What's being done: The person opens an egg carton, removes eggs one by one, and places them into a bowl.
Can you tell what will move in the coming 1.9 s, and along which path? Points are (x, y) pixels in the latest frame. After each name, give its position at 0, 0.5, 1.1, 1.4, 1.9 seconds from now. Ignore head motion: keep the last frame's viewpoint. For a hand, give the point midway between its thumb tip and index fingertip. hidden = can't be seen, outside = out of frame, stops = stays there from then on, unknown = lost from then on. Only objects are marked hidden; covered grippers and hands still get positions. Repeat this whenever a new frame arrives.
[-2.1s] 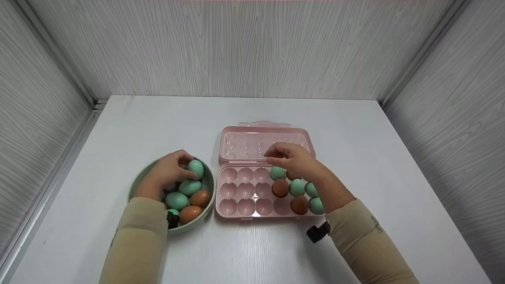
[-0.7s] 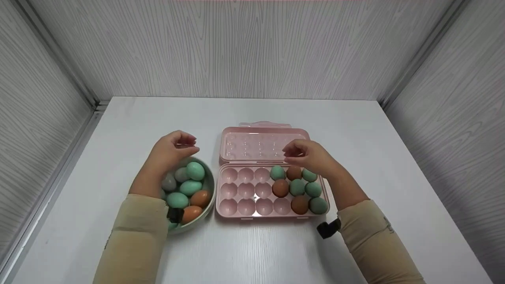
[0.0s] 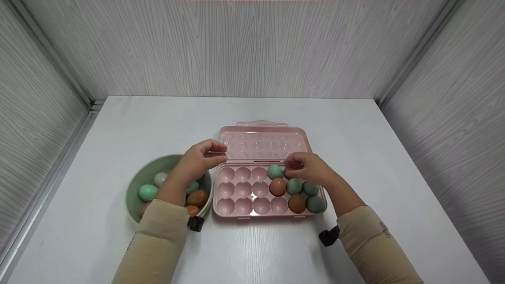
brown egg: (277, 187) (277, 187) (278, 187) (278, 178) (265, 156)
right hand: (282, 166) (273, 181) (270, 184) (273, 173) (260, 153)

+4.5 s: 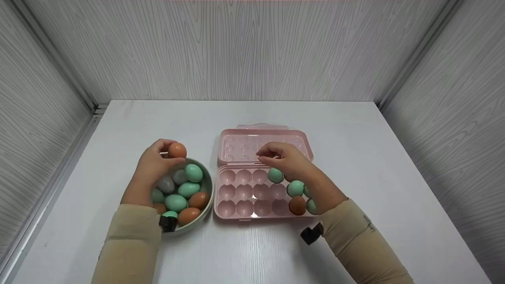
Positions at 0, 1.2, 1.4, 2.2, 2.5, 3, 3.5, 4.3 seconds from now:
brown egg: (177, 151) (173, 164) (171, 165) (169, 168) stops
left hand: (179, 148) (172, 161) (171, 161) (168, 163) (165, 161) (167, 152) (193, 140) (226, 146)
right hand: (255, 154) (257, 155) (256, 155) (257, 157) (256, 156) (260, 153) (272, 149) (278, 152)

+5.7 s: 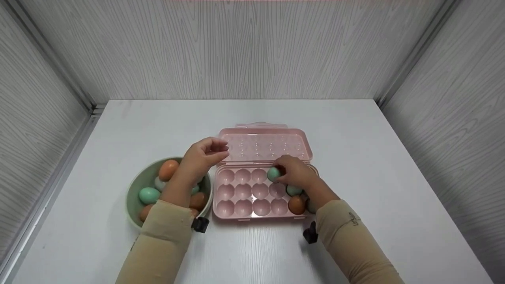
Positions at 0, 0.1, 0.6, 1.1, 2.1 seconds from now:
mint green egg: (274, 174) (273, 174) (270, 162) (252, 158) (228, 151)
left hand: (225, 145) (224, 145) (227, 146) (242, 156) (228, 148)
right hand: (269, 171) (268, 171) (266, 159) (248, 154) (246, 150)

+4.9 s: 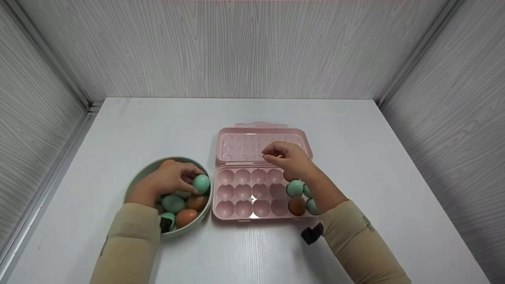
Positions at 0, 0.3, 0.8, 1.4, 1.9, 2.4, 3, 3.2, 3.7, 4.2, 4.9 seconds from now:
brown egg: (297, 206) (297, 206) (297, 206) (297, 206) (297, 206) (297, 206) (296, 206) (296, 204) (279, 165) (249, 161) (222, 150)
left hand: (199, 180) (196, 176) (192, 169) (196, 158) (210, 150) (220, 154) (223, 156) (223, 156) (231, 158) (243, 157) (225, 148)
right hand: (260, 153) (259, 153) (260, 152) (272, 149) (291, 164) (294, 199) (291, 204) (291, 199) (275, 161) (243, 157) (243, 154)

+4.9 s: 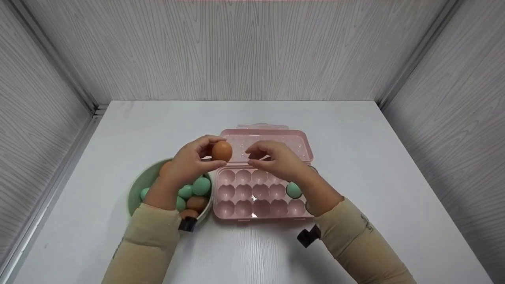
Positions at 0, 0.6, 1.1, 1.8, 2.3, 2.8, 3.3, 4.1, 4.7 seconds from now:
brown egg: (222, 151) (191, 157) (179, 166) (178, 181) (174, 184) (170, 189) stops
left hand: (225, 150) (193, 154) (179, 165) (175, 181) (174, 178) (170, 173) (173, 166) (202, 156) (211, 157)
right hand: (243, 155) (262, 158) (269, 157) (267, 158) (267, 159) (268, 157) (275, 153) (295, 171) (287, 187)

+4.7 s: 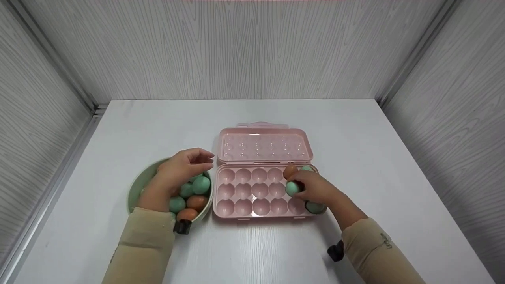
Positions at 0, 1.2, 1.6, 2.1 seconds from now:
mint green egg: (293, 188) (272, 163) (256, 161) (250, 159)
left hand: (211, 157) (238, 160) (251, 159) (250, 157)
right hand: (287, 186) (266, 159) (251, 157) (247, 156)

